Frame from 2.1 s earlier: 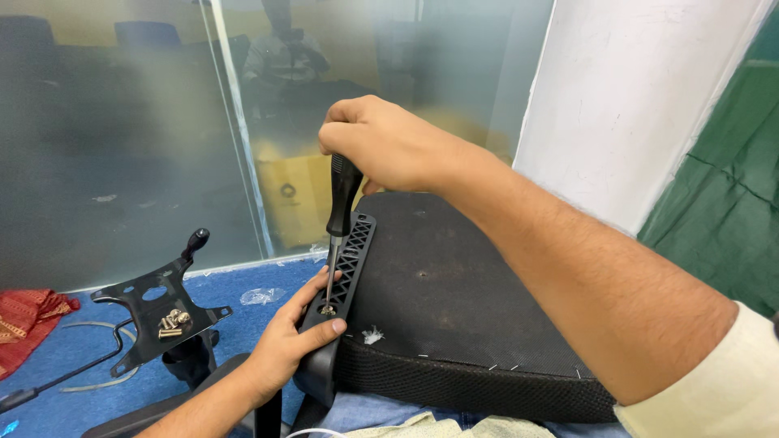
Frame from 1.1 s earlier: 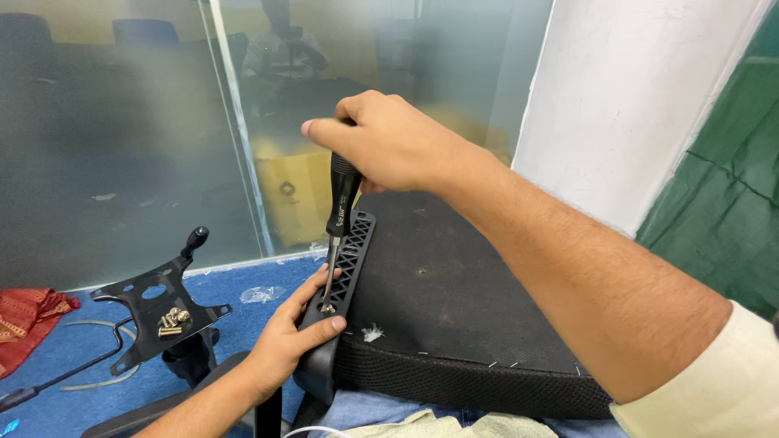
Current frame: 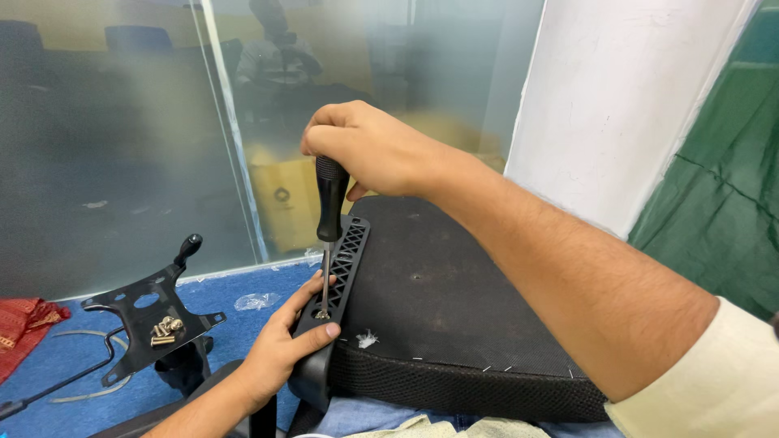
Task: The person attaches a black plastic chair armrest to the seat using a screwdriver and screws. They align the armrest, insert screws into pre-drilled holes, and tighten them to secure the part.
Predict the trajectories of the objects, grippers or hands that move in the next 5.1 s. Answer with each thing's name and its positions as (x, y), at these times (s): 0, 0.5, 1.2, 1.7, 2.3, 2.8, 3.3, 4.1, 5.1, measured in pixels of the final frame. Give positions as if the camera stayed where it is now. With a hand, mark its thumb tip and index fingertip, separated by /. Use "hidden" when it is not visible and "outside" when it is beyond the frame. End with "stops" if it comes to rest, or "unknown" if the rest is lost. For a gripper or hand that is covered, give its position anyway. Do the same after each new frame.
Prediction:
right hand: (310, 143)/(309, 146) (316, 147)/(334, 160) (292, 138)/(279, 124) (296, 150)/(286, 137) (285, 135)/(277, 129) (301, 149)/(299, 136) (320, 134)/(308, 123) (317, 150)/(338, 154) (317, 157)/(353, 160)

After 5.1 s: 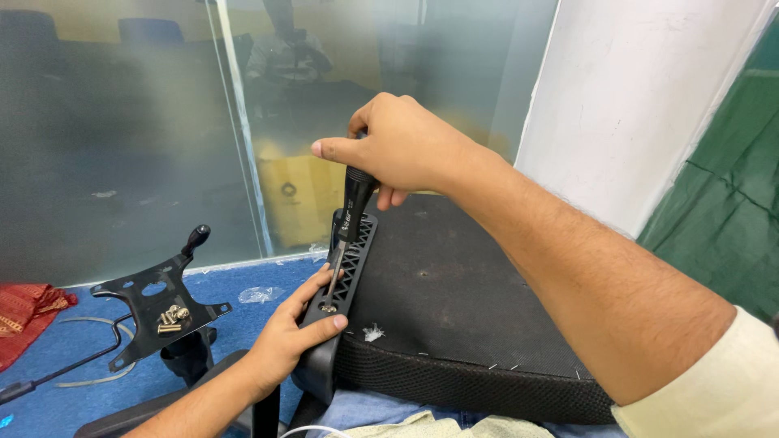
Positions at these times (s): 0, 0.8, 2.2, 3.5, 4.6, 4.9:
black-handled screwdriver: (349, 225) (338, 220) (337, 220) (338, 219) (331, 215) (335, 213)
left hand: (342, 318)/(339, 274) (340, 318)/(338, 273) (340, 313)/(342, 273) (324, 281)/(344, 297) (330, 282)/(354, 293) (341, 280)/(358, 299)
right hand: (330, 152)/(364, 158) (314, 158)/(325, 146) (320, 138)/(323, 134) (341, 162)/(320, 133) (318, 149)/(310, 127) (317, 145)/(313, 115)

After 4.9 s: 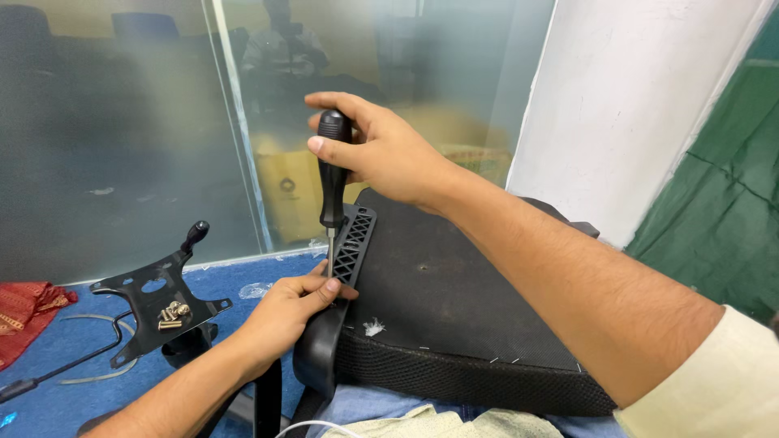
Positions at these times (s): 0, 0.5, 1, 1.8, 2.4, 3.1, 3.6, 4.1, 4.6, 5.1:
left hand: (341, 280)/(359, 299) (335, 288)/(357, 299) (332, 284)/(361, 294) (333, 288)/(355, 296) (334, 287)/(354, 290) (329, 273)/(348, 287) (327, 272)/(345, 280) (334, 282)/(345, 298) stops
right hand: (312, 140)/(308, 109) (314, 145)/(323, 131) (304, 145)/(282, 106) (316, 134)/(293, 109) (323, 142)/(306, 112) (322, 140)/(306, 103) (326, 146)/(321, 124) (326, 127)/(315, 102) (309, 126)/(303, 110) (290, 152)/(299, 119)

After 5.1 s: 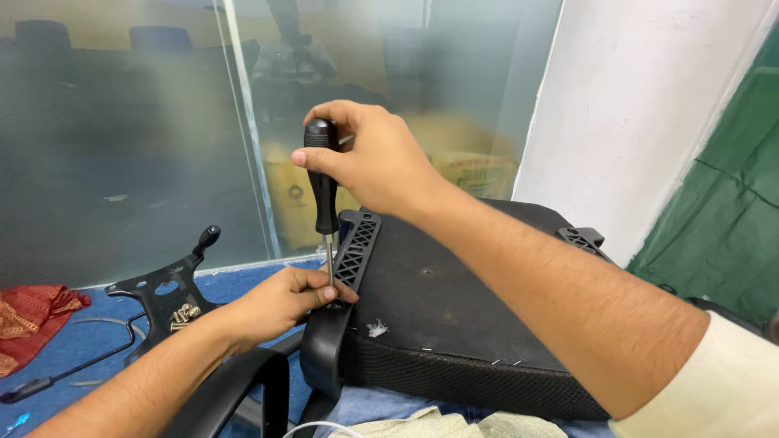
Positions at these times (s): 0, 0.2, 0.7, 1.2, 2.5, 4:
black-handled screwdriver: (326, 219) (334, 221) (336, 218) (341, 217) (425, 276) (418, 266)
black plastic lattice armrest: (335, 301) (335, 301) (335, 301) (335, 301) (314, 364) (314, 363)
brass screw: (332, 305) (331, 307) (333, 306) (336, 306) (325, 330) (325, 330)
left hand: (337, 292)/(353, 302) (337, 293)/(352, 303) (334, 291)/(352, 301) (336, 292)/(356, 300) (333, 264)/(342, 258) (331, 260)/(336, 256)
right hand: (302, 159)/(311, 127) (309, 149)/(289, 117) (326, 134)/(307, 126) (313, 141)/(330, 133) (374, 256)/(371, 235) (366, 242)/(361, 231)

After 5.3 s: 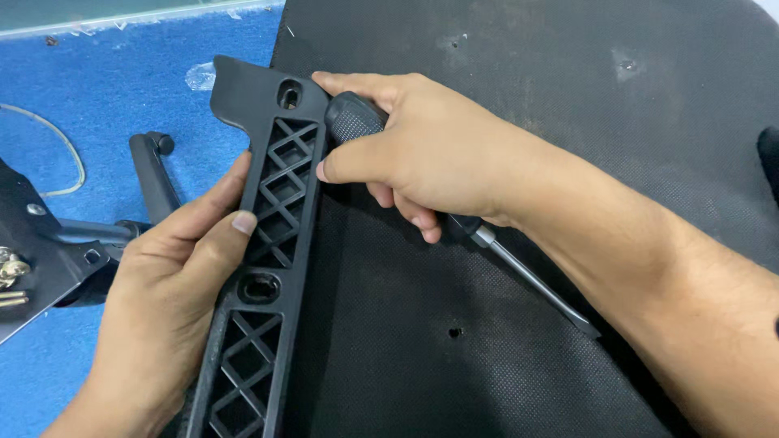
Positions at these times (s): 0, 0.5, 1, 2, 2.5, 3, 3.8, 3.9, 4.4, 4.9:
black-handled screwdriver: (466, 225) (466, 220) (476, 220) (479, 239) (481, 241) (477, 236) (458, 224) (460, 225) (465, 221) (464, 220)
black plastic lattice armrest: (241, 389) (242, 396) outside outside stops
brass screw: hidden hidden hidden (33, 260) (27, 266) (25, 256) (242, 86) (261, 87) (274, 99) (276, 98)
left hand: (246, 220)/(256, 171) (249, 211)/(262, 166) (200, 229)/(211, 215) (13, 268)/outside (1, 272)/outside (1, 263)/outside (220, 67)/(219, 39) (249, 71)/(251, 48) (267, 81)/(268, 61) (273, 94)/(273, 78)
right hand: (333, 175)/(319, 74) (331, 175)/(326, 82) (340, 170)/(329, 89) (352, 167)/(354, 159) (354, 167)/(353, 155) (349, 162)/(345, 158) (376, 129)/(366, 140) (375, 130)/(361, 133) (371, 129)/(346, 122) (373, 129)/(344, 121)

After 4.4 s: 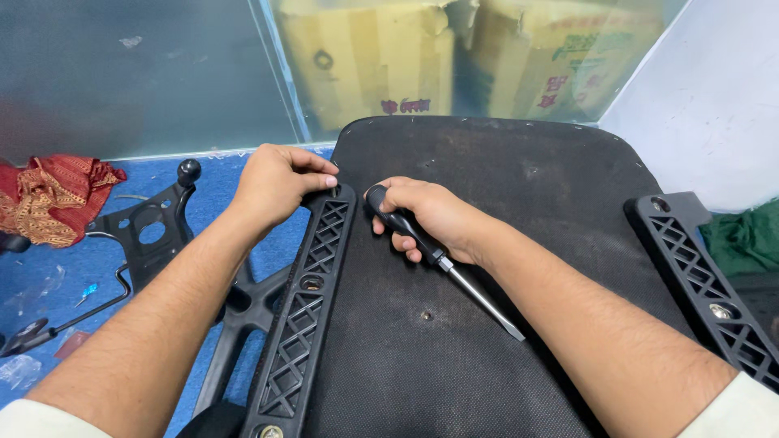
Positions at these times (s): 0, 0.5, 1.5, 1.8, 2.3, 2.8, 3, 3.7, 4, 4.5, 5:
black-handled screwdriver: (438, 257) (438, 256) (364, 94) (353, 102) (350, 108) (347, 107) (355, 109) (347, 114) (346, 117) (351, 115) (343, 118)
brass screw: (333, 191) (334, 191) (343, 189) (341, 191) (341, 195) (343, 194) (347, 193) stops
left hand: (331, 182)/(333, 172) (333, 188)/(334, 180) (335, 192)/(334, 187) (336, 192)/(333, 186) (341, 195)/(337, 186) (343, 193)/(339, 184) (346, 192)/(343, 185) (352, 194)/(347, 185) (354, 195)/(346, 190) (351, 196)/(343, 189) (351, 195)/(349, 182)
right hand: (383, 203)/(371, 201) (384, 203)/(371, 200) (385, 17)/outside (372, 29)/(355, 10) (358, 42)/outside (335, 56)/outside (334, 60)/outside (325, 57)/outside (326, 40)/outside (340, 35)/outside (305, 34)/(317, 19)

